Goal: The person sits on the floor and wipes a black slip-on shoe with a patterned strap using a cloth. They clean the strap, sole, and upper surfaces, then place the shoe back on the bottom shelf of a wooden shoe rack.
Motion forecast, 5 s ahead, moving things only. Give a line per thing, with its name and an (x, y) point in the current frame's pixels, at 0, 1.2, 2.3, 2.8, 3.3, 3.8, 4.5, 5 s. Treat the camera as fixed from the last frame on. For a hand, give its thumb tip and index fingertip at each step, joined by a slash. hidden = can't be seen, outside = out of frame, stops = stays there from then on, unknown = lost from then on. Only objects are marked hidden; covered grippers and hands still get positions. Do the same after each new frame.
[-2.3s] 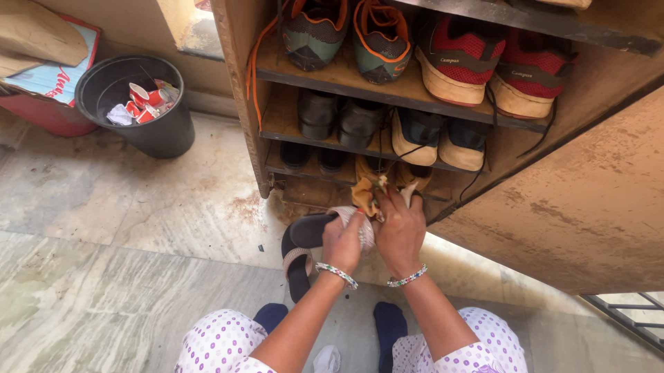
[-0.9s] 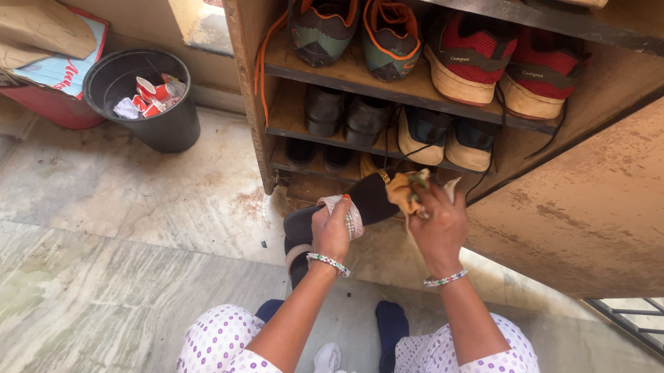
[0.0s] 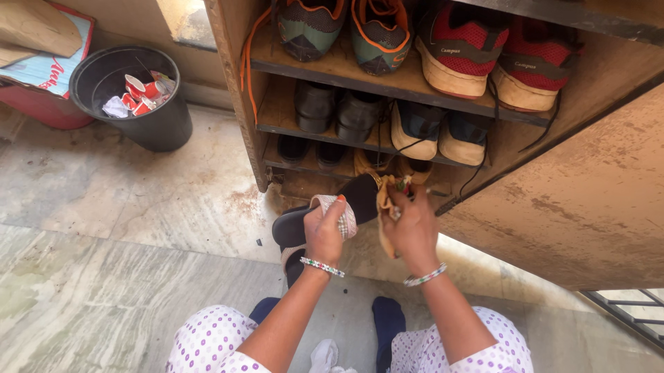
black sandal with pink patterned strap: (337, 211) (338, 213) (339, 209) (329, 226) (357, 228) (337, 214) (342, 188) (343, 186)
orange floral cloth: (392, 207) (390, 213) (363, 247) (365, 258) (397, 249) (399, 202) (363, 212) (386, 204)
left hand: (339, 199)/(347, 212) (336, 197)/(346, 210) (335, 196)/(341, 204) (340, 196)/(333, 218) (347, 261)/(313, 236) (331, 233)/(309, 208) (332, 211)/(310, 191) (332, 206)/(306, 182)
right hand: (383, 213)/(390, 188) (389, 217)/(392, 195) (361, 230)/(364, 214) (346, 242)/(353, 234) (382, 252)/(378, 232) (401, 201)/(403, 179) (361, 219)/(363, 195) (386, 204)/(391, 184)

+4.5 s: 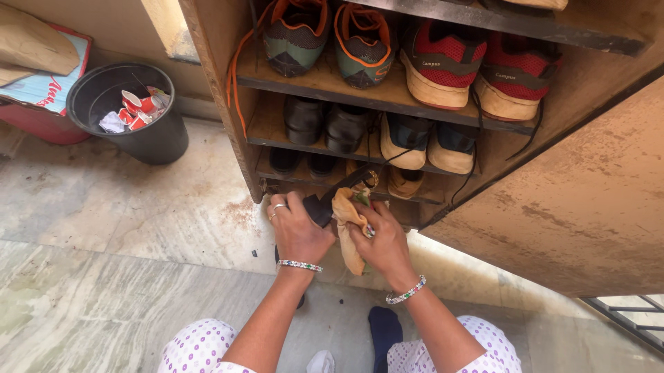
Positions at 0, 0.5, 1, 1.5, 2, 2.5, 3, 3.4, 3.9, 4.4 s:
black sandal with pink patterned strap: (332, 197) (333, 194) (330, 193) (333, 190) (324, 190) (330, 183) (327, 177) (332, 175) (333, 169) (336, 178)
orange floral cloth: (353, 220) (375, 212) (352, 220) (366, 215) (350, 215) (369, 210) (356, 211) (371, 209) (400, 191) (379, 211)
left hand: (323, 219)/(300, 200) (322, 214)/(296, 191) (334, 214)/(306, 193) (324, 216)/(298, 189) (319, 212)/(294, 185) (319, 209)/(289, 187) (320, 206)/(287, 185) (322, 208)/(287, 185) (321, 202)/(287, 187) (319, 210)/(289, 189)
right hand: (351, 226)/(353, 203) (376, 212)/(380, 192) (351, 225)/(353, 202) (364, 214)/(368, 202) (349, 224)/(351, 199) (365, 212)/(372, 194) (360, 220)/(363, 196) (370, 208)/(377, 190) (395, 190)/(405, 179) (373, 216)/(378, 191)

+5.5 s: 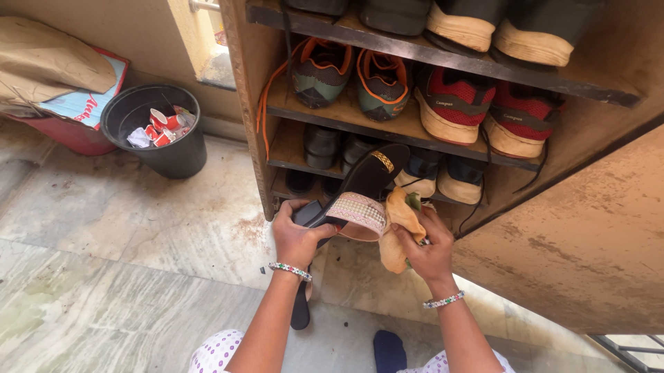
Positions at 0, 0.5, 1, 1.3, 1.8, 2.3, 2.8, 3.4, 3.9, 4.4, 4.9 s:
orange floral cloth: (400, 227) (391, 232) (402, 228) (405, 223) (398, 231) (402, 224) (407, 220) (396, 225) (396, 225) (392, 223) (387, 227)
left hand: (335, 227)/(311, 205) (336, 225)/(311, 208) (341, 231)/(322, 209) (340, 230)/(325, 212) (340, 225)/(324, 214) (342, 228)/(342, 228) (342, 222)/(345, 224) (337, 216)/(346, 221) (343, 220)/(342, 228) (338, 216)/(345, 224) (341, 216)/(347, 221)
right hand: (396, 227)/(403, 209) (386, 236)/(393, 213) (395, 228)/(401, 213) (399, 224)/(406, 207) (397, 234)/(407, 213) (395, 228)/(405, 206) (400, 225)/(415, 205) (393, 227)/(401, 204) (393, 230)/(403, 205) (387, 232)/(394, 209) (388, 232)/(398, 207)

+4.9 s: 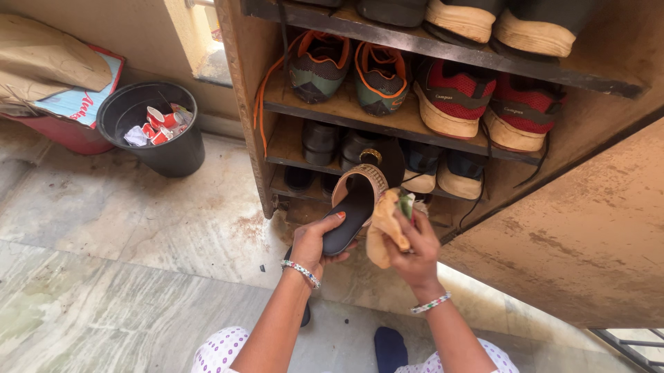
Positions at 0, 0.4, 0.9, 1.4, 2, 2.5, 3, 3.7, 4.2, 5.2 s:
black sandal with pink patterned strap: (360, 198) (355, 200) (364, 213) (374, 208) (369, 204) (377, 212) (362, 201) (374, 208) (376, 211) (378, 220)
orange floral cloth: (387, 225) (387, 228) (381, 237) (391, 234) (378, 247) (381, 255) (387, 243) (382, 229) (391, 228) (400, 224)
left hand: (340, 215)/(346, 220) (343, 222)/(341, 225) (363, 245)/(332, 223) (375, 249)/(343, 220) (370, 247)/(337, 220) (373, 253)/(344, 224) (361, 242)/(330, 220) (366, 255)/(340, 224) (366, 258)/(341, 228) (374, 262)/(348, 235)
right hand: (388, 231)/(398, 205) (387, 233)/(391, 208) (376, 247)/(381, 227) (393, 230)/(397, 218) (382, 253)/(378, 228) (387, 248)/(383, 236) (397, 254)/(419, 232) (383, 260)/(390, 231) (381, 257)/(397, 230) (392, 255)/(400, 238)

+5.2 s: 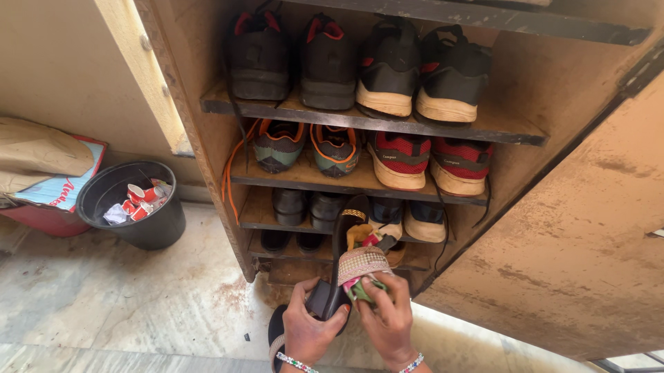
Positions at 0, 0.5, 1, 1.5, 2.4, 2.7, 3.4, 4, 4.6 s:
black sandal with pink patterned strap: (347, 263) (347, 262) (348, 262) (354, 263) (351, 259) (349, 257) (345, 243) stops
orange floral cloth: (366, 265) (365, 264) (367, 267) (381, 272) (373, 307) (390, 347) (361, 285) (362, 244) (360, 286)
left hand: (346, 305)/(321, 281) (350, 306)/(321, 282) (349, 305)/(322, 282) (354, 305)/(323, 278) (351, 301)/(322, 279) (347, 295)/(319, 274) (351, 293)/(317, 265) (358, 293)/(320, 265) (356, 297)/(321, 264)
right hand: (362, 297)/(366, 279) (369, 295)/(373, 288) (367, 299)/(370, 289) (382, 288)/(394, 291) (373, 318)/(392, 316) (394, 351)/(398, 328) (359, 308)/(369, 280) (370, 275)/(369, 247) (363, 303)/(362, 279)

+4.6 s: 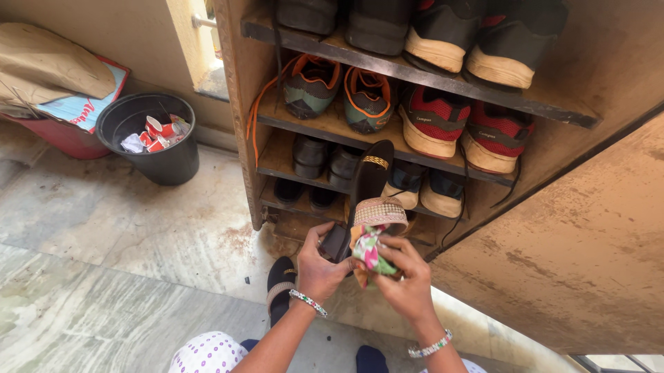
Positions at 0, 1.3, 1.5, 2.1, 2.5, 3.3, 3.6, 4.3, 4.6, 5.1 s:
black sandal with pink patterned strap: (365, 208) (361, 230) (364, 239) (359, 234) (351, 238) (352, 234) (354, 241) (365, 246) (357, 257) (345, 260)
orange floral cloth: (370, 252) (431, 231) (397, 227) (390, 239) (405, 222) (411, 238) (395, 233) (404, 236) (394, 252) (402, 259)
left hand: (367, 262)/(333, 226) (347, 259)/(337, 239) (348, 265)/(341, 245) (336, 262)/(334, 241) (334, 259)/(332, 240) (336, 259)/(332, 241) (338, 266)/(335, 246) (347, 272)/(347, 250) (340, 276)/(339, 258) (329, 275)/(327, 258)
right hand: (371, 269)/(374, 246) (457, 255)/(458, 228) (422, 254)/(414, 221) (397, 257)/(388, 239) (406, 241)/(415, 224) (416, 230)/(426, 216) (400, 226)/(402, 206) (403, 222)/(413, 222) (388, 242)/(401, 231) (401, 244)/(412, 237)

